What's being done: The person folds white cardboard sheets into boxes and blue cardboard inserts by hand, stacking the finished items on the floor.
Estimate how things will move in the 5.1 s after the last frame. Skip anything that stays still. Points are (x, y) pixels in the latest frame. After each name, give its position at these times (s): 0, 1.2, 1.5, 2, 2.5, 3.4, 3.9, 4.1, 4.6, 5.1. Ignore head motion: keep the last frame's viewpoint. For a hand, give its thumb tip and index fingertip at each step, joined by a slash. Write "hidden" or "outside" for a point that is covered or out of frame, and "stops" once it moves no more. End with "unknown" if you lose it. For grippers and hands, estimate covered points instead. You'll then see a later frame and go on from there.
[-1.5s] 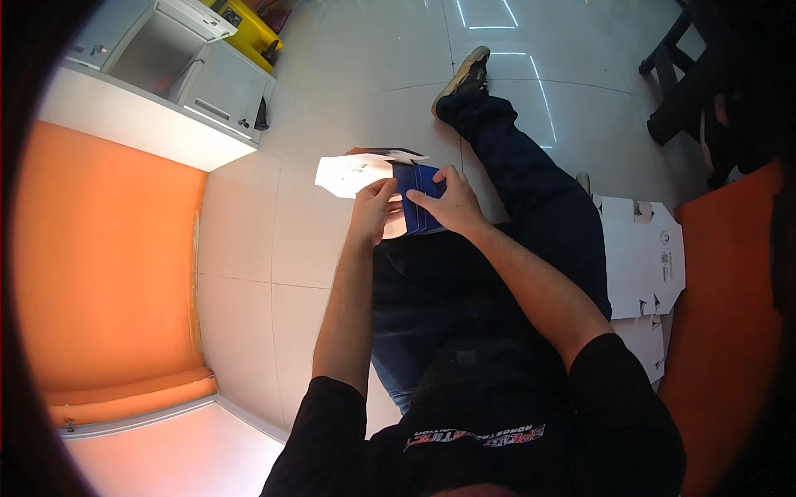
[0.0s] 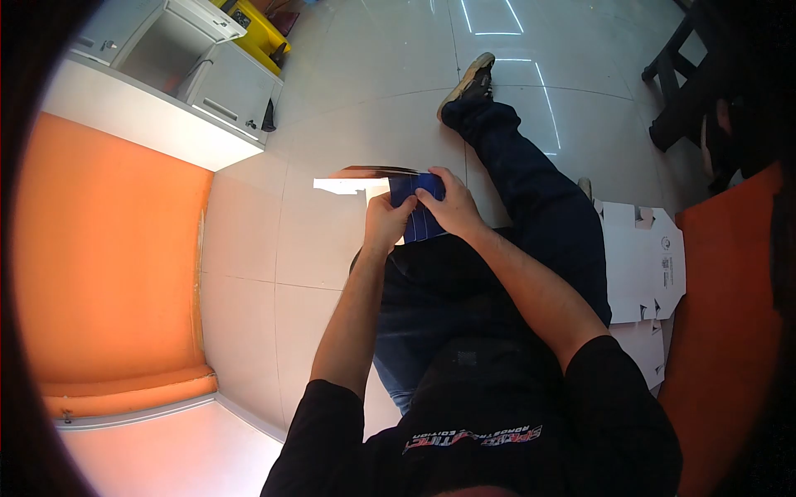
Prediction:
blue and white cardboard box: (398, 203) (394, 210) (394, 211) (392, 213) (386, 209) (421, 192) (417, 196) (416, 197) (420, 192) (423, 183)
left hand: (414, 195)/(413, 196) (397, 190)/(402, 193) (403, 201)/(414, 199) (402, 200)/(408, 194) (418, 194)/(420, 183) (401, 190)/(396, 179) (382, 207)/(377, 202) (379, 206)/(376, 200) (383, 200)/(378, 202) (376, 195)/(378, 187)
right hand: (420, 189)/(431, 162) (425, 194)/(423, 187) (424, 197)/(422, 188) (424, 198)/(420, 188) (421, 190)/(411, 172) (454, 179)/(456, 172) (456, 183)/(460, 181) (454, 182)/(459, 181) (456, 178)/(461, 177) (464, 163)/(471, 159)

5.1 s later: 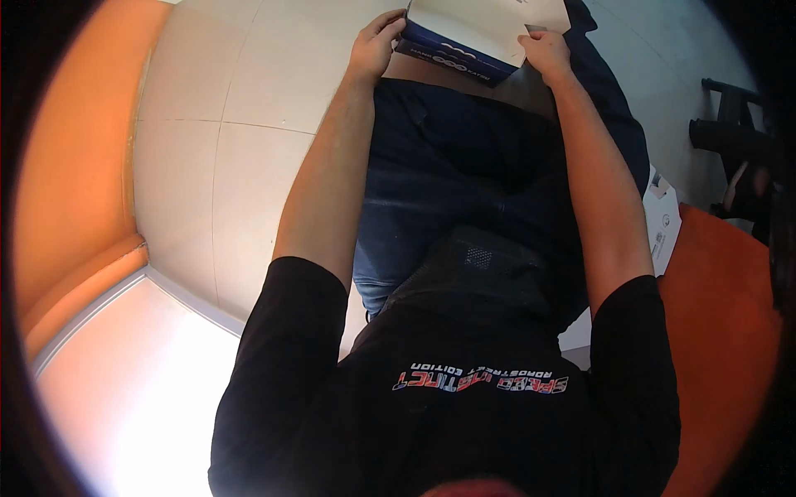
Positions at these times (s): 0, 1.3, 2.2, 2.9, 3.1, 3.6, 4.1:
blue and white cardboard box: (468, 27) (467, 8) (471, 16) (461, 32) (457, 23) (465, 20) (465, 20)
blue and white cardboard box: (463, 71) (405, 31) (449, 59) (461, 78) (459, 66) stops
left hand: (407, 16)/(404, 12) (423, 39)/(408, 6) (415, 41)/(403, 8) (422, 62)/(437, 55) (428, 70)/(433, 57) (606, 426)/(606, 486) (563, 482)/(584, 484)
right hand: (519, 31)/(525, 31) (449, 48)/(440, 41) (490, 70)/(483, 61) (500, 68)/(490, 63) (494, 67)/(487, 63) (642, 129)/(634, 113) (602, 248)/(633, 241)

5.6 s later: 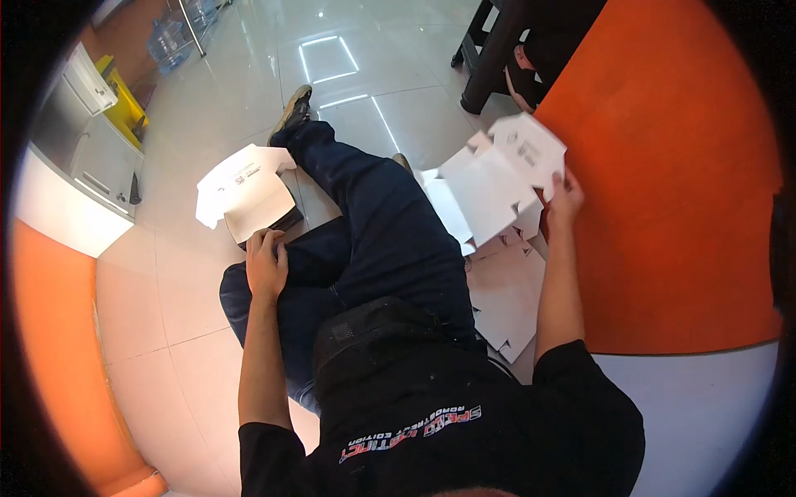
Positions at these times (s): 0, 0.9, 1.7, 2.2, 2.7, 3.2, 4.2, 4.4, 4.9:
blue and white cardboard box blank: (491, 186) (417, 225) (457, 207) (537, 153) (407, 217) (383, 246) (333, 301) (358, 286) (367, 298)
flat white cardboard sheet: hidden hidden (368, 219) (401, 230) (459, 250) stops
left hand: (282, 244)/(281, 233) (333, 242)/(343, 231) (345, 227)/(348, 221) (403, 194)/(395, 171) (419, 315)/(437, 262) (392, 274)/(389, 257) (364, 285)/(384, 261) (357, 284)/(380, 262) (376, 287)/(389, 272)
right hand: (554, 170)/(559, 165) (494, 146)/(484, 149) (517, 195)/(519, 192) (611, 175)/(606, 170) (491, 185)/(485, 175) (458, 186)/(448, 162) (379, 279)/(354, 250) (390, 238)/(387, 198) (396, 274)/(369, 245)

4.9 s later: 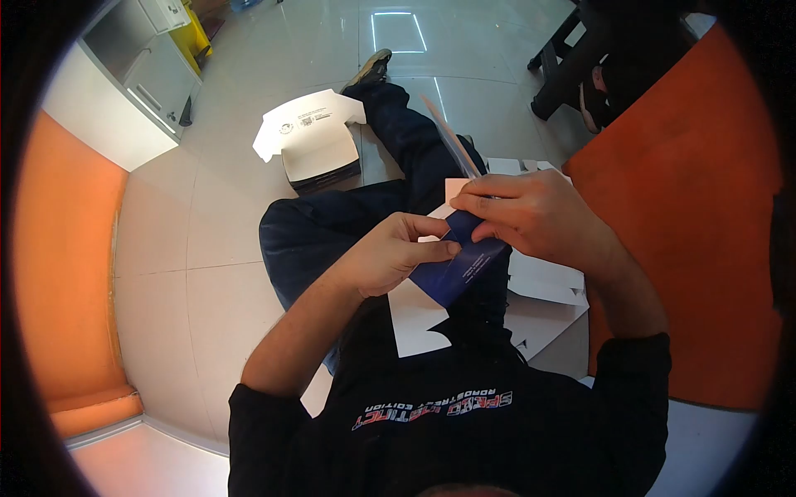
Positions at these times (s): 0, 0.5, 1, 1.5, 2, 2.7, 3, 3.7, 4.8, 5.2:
blue and white cardboard box blank: (458, 248) (444, 247) (372, 166) (347, 179) (348, 191) (309, 218) (316, 200) (330, 233) (327, 235) (293, 186)
left hand: (454, 245)/(466, 235) (444, 222)/(457, 218) (350, 163)/(350, 140) (344, 175)/(333, 137) (356, 182)/(347, 147) (214, 180)/(240, 154) (243, 160)/(266, 137) (331, 235)/(328, 230) (340, 256)/(335, 249) (281, 188)/(290, 175)
right hand: (479, 236)/(463, 202) (474, 257)/(448, 216) (440, 232)/(430, 195) (434, 239)/(420, 223) (396, 206)/(396, 129) (446, 283)/(432, 143) (387, 232)/(395, 167) (372, 228)/(376, 213) (372, 239)/(350, 220) (365, 230)/(354, 182)

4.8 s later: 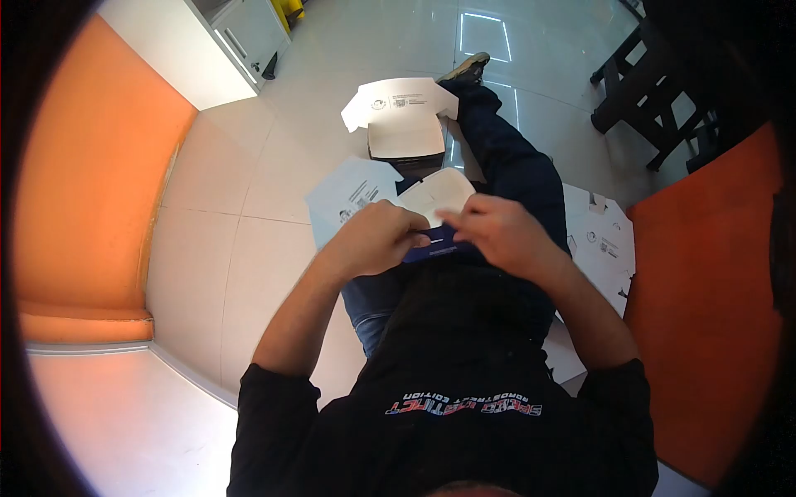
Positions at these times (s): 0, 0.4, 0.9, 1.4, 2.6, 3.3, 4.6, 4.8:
blue and white cardboard box: (403, 123) (403, 123) (403, 123) (403, 123) (403, 123) hidden (393, 148) (398, 147)
blue and white cardboard box blank: (417, 214) (401, 157) (411, 159) (428, 150) (433, 152) (414, 120) (415, 124) (409, 115)
left hand: (424, 237)/(419, 230) (390, 155)/(398, 145) (386, 142)/(411, 132) (407, 134)/(436, 127) (444, 171)/(450, 151) (431, 182)/(439, 154) (372, 147)/(371, 137) (372, 135)/(374, 127)
right hand: (461, 229)/(445, 205) (467, 217)/(473, 169) (452, 238)/(444, 191) (469, 213)/(460, 183) (461, 186)/(469, 133) (478, 171)/(493, 118) (429, 159)/(435, 155) (408, 142)/(417, 122)

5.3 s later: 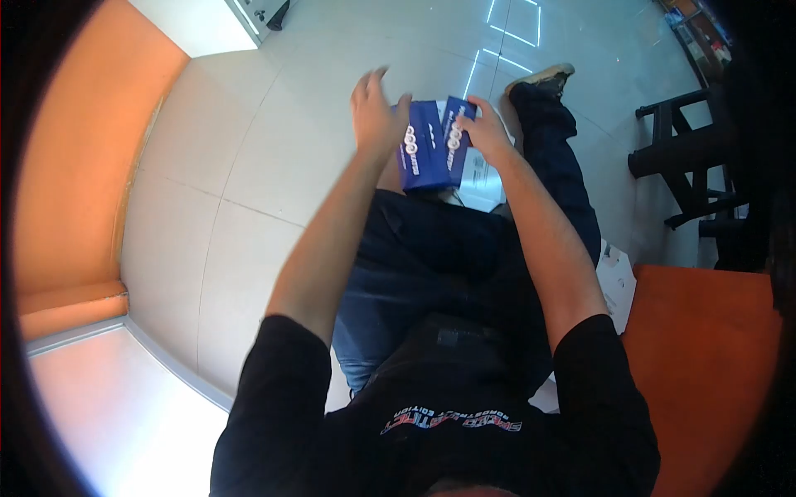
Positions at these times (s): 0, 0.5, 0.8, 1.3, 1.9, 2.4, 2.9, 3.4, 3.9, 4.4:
blue and white cardboard box: (432, 142) (439, 124) (441, 123) (444, 125) (439, 122) (440, 122) (438, 119) (436, 118) (432, 115) (445, 99)
blue and white cardboard box: (413, 149) (422, 113) (427, 111) (427, 115) (419, 117) (419, 116) (418, 114) (417, 114) (416, 109) (427, 95)
blue and white cardboard box blank: (460, 144) (462, 137) (462, 137) (461, 134) (460, 128) (461, 128) (461, 125) (458, 125) (455, 127) (467, 110)
left hand: (410, 93)/(383, 61) (427, 131)/(421, 105) (442, 138)/(429, 108) (442, 143)/(433, 113) (411, 128)/(398, 124) (413, 128)/(399, 122) (412, 126)/(401, 123) (415, 124)/(401, 122) (408, 119)/(404, 122) (436, 139)/(409, 109)
right hand: (454, 114)/(465, 98) (471, 116)/(479, 99) (473, 116)/(483, 89) (456, 106)/(460, 91) (445, 163)/(455, 154) (447, 161)/(461, 158) (441, 154)/(460, 156) (452, 161)/(455, 149) (455, 166)/(460, 160) (451, 136)/(459, 134)

